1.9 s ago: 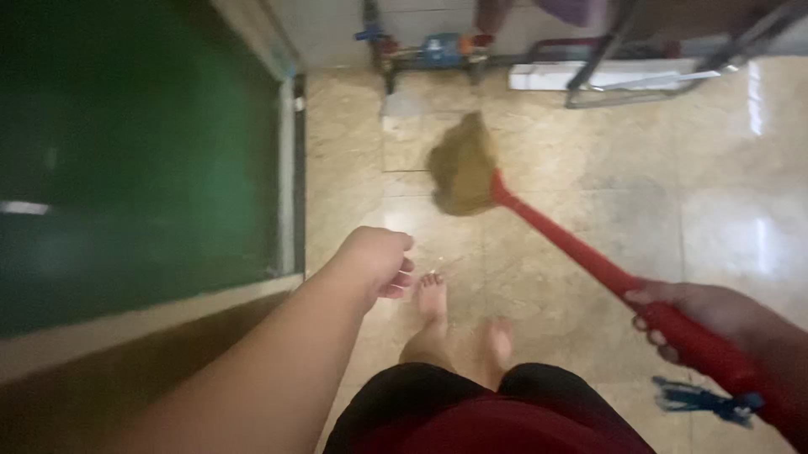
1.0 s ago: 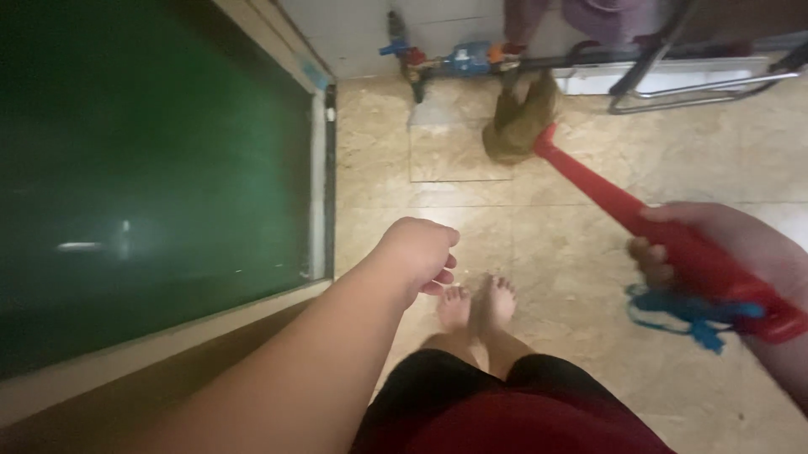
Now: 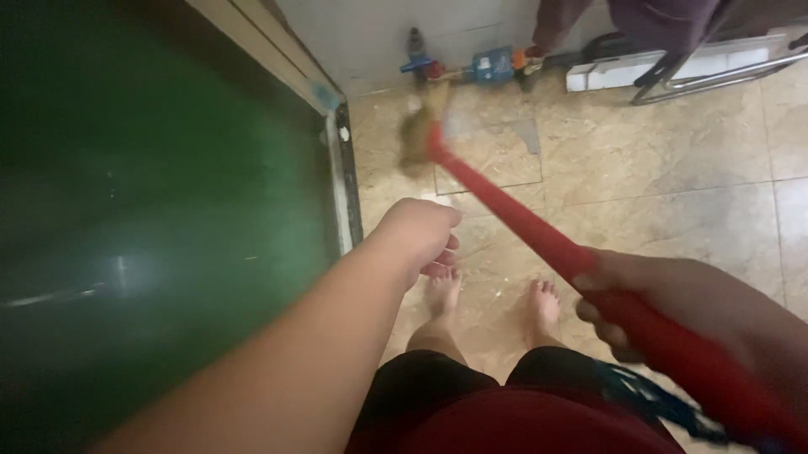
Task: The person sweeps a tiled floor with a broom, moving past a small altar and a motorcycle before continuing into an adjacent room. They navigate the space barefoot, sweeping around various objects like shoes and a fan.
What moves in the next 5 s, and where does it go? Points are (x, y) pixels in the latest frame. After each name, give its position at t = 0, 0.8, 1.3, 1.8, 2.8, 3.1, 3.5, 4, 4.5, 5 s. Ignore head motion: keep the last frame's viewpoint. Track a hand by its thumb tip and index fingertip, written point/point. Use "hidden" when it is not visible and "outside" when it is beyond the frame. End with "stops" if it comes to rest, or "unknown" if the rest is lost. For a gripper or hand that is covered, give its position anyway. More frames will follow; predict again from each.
red-handled straw broom: (518, 217) (583, 274) (612, 293) (622, 348) (771, 368) outside outside outside outside outside
left hand: (456, 215)/(455, 225) (449, 220)/(448, 232) (497, 238)/(491, 248) (572, 266)/(562, 273) (741, 289)/(724, 297) (798, 248)/(769, 255) outside/(790, 233) outside outside outside
right hand: (631, 259)/(625, 275) (636, 342)/(636, 373) (656, 416)/(660, 393) outside outside/(784, 441) outside outside outside outside outside

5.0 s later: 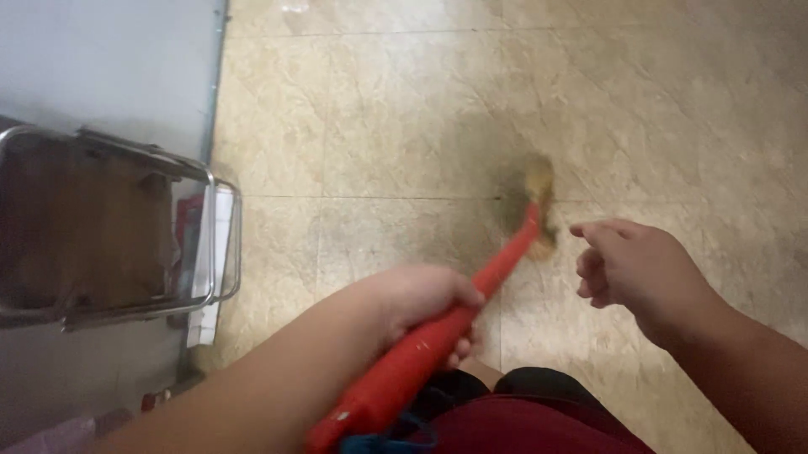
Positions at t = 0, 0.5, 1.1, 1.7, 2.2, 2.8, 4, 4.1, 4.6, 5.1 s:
red-handled straw broom: (486, 280) (411, 240) (461, 222) (386, 159) (537, 154) (501, 96) outside outside outside outside
left hand: (482, 305)/(478, 323) (401, 269)/(394, 268) (444, 258)/(440, 261) (369, 185)/(358, 197) (525, 190)/(516, 193) (508, 126)/(491, 132) outside outside outside outside
right hand: (589, 229)/(570, 236) (570, 260)/(558, 270) (565, 266)/(551, 276) (574, 260)/(558, 274) (683, 203)/(663, 218) (739, 178)/(712, 201) outside/(716, 6) outside outside outside

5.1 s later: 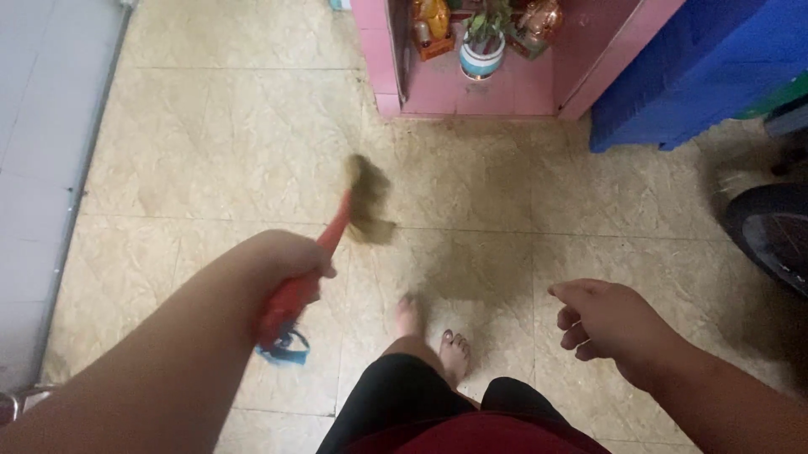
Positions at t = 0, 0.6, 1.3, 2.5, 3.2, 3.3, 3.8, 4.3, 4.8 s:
red-handled straw broom: (327, 242) (533, 183) (350, 135) (285, 198) (263, 310) (278, 273) (284, 94) (288, 50) (200, 54)
left hand: (341, 271)/(329, 283) (527, 203)/(511, 213) (351, 150)/(343, 173) (305, 218)/(305, 238) (315, 310)/(315, 324) (328, 274)/(330, 287) (308, 100)/(316, 116) (301, 71)/(303, 92) (212, 81)/(209, 93)
right hand: (558, 285)/(553, 301) (604, 231)/(595, 251) (553, 128)/(554, 155) (451, 122)/(460, 137) (343, 153)/(357, 164) (341, 143)/(357, 154) (350, 36)/(368, 52) (336, 34)/(352, 54) (293, 16)/(312, 39)

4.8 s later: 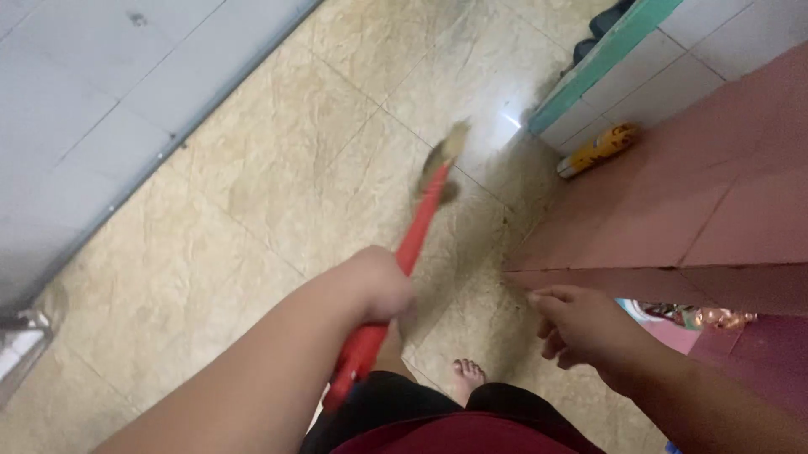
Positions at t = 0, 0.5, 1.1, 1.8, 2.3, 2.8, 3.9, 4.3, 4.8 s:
red-handled straw broom: (409, 250) (393, 217) (399, 248) (294, 183) (245, 283) (336, 177) (123, 239) (172, 190) (274, 209)
left hand: (406, 310)/(389, 293) (374, 259)/(365, 252) (374, 288)/(365, 290) (296, 238)/(293, 240) (287, 302)/(280, 312) (358, 202)/(353, 220) (157, 268)/(159, 278) (192, 217)/(205, 232) (170, 171)/(198, 189)
right hand: (533, 296)/(528, 305) (511, 265)/(511, 280) (471, 229)/(471, 243) (436, 208)/(440, 217) (462, 180)/(468, 192) (455, 177)/(460, 190) (277, 228)/(300, 242) (268, 217)/(286, 233) (253, 197)/(260, 232)

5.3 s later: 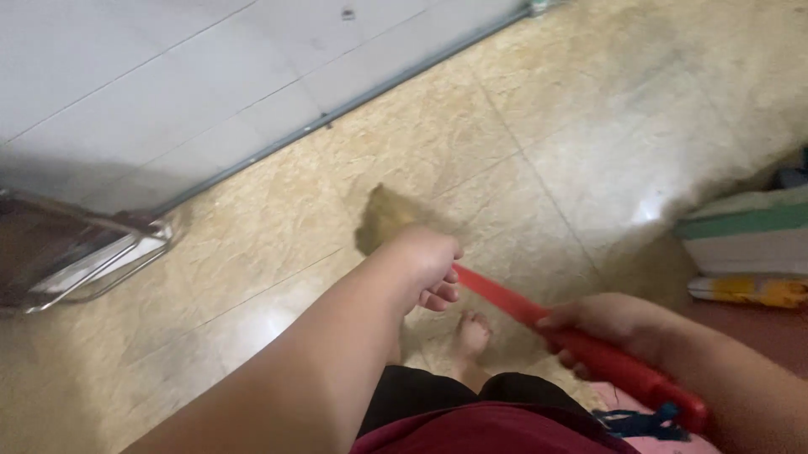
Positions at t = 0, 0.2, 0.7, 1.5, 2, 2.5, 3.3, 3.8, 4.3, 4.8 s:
red-handled straw broom: (524, 310) (599, 283) (613, 261) (648, 215) (530, 223) (700, 183) (595, 168) (651, 80) (602, 80) (598, 80)
left hand: (456, 250)/(456, 260) (509, 245)/(505, 254) (541, 213)/(535, 222) (513, 146)/(510, 161) (502, 157)/(499, 172) (616, 134)/(608, 149) (573, 126)/(571, 138) (537, 77)/(532, 92) (511, 40)/(501, 56) (554, 87)/(536, 106)
right hand: (542, 321)/(548, 339) (631, 310)/(634, 329) (654, 301)/(647, 289) (654, 266)/(662, 256) (570, 251)/(561, 244) (738, 230)/(729, 223) (642, 195)/(623, 192) (684, 111)/(671, 123) (629, 108)/(622, 132) (626, 119)/(615, 134)

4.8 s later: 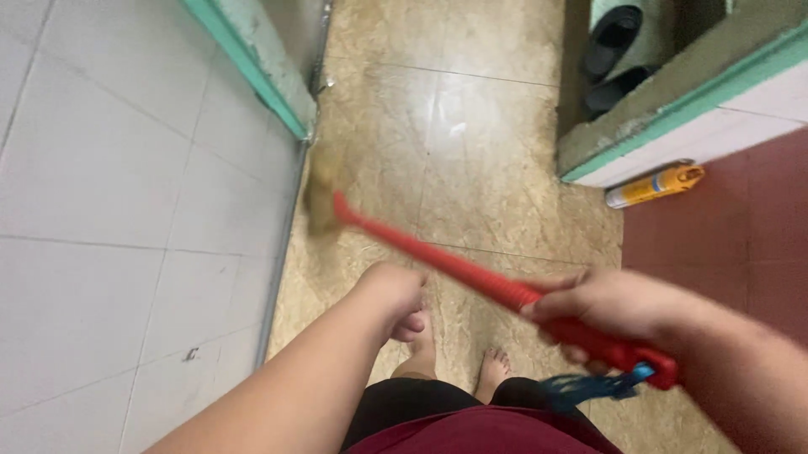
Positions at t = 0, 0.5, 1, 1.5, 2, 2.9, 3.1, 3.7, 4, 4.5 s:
red-handled straw broom: (461, 270) (565, 290) (553, 277) (701, 411) (549, 283) (506, 236) (538, 239) (559, 265) (549, 221) (490, 234)
left hand: (425, 276)/(427, 295) (492, 294)/(482, 314) (586, 275)/(568, 275) (681, 430)/(676, 447) (551, 412)/(539, 401) (548, 331)/(531, 329) (537, 311)/(518, 312) (548, 291)/(524, 292) (548, 266)/(529, 258) (478, 264)/(452, 266)
right hand: (524, 309)/(514, 291) (612, 344)/(603, 326) (682, 341)/(640, 317) (722, 351)/(695, 344) (699, 346)/(678, 342) (666, 308)/(652, 311) (659, 300)/(644, 301) (703, 304)/(685, 304) (687, 287)/(670, 289) (640, 250)/(624, 255)

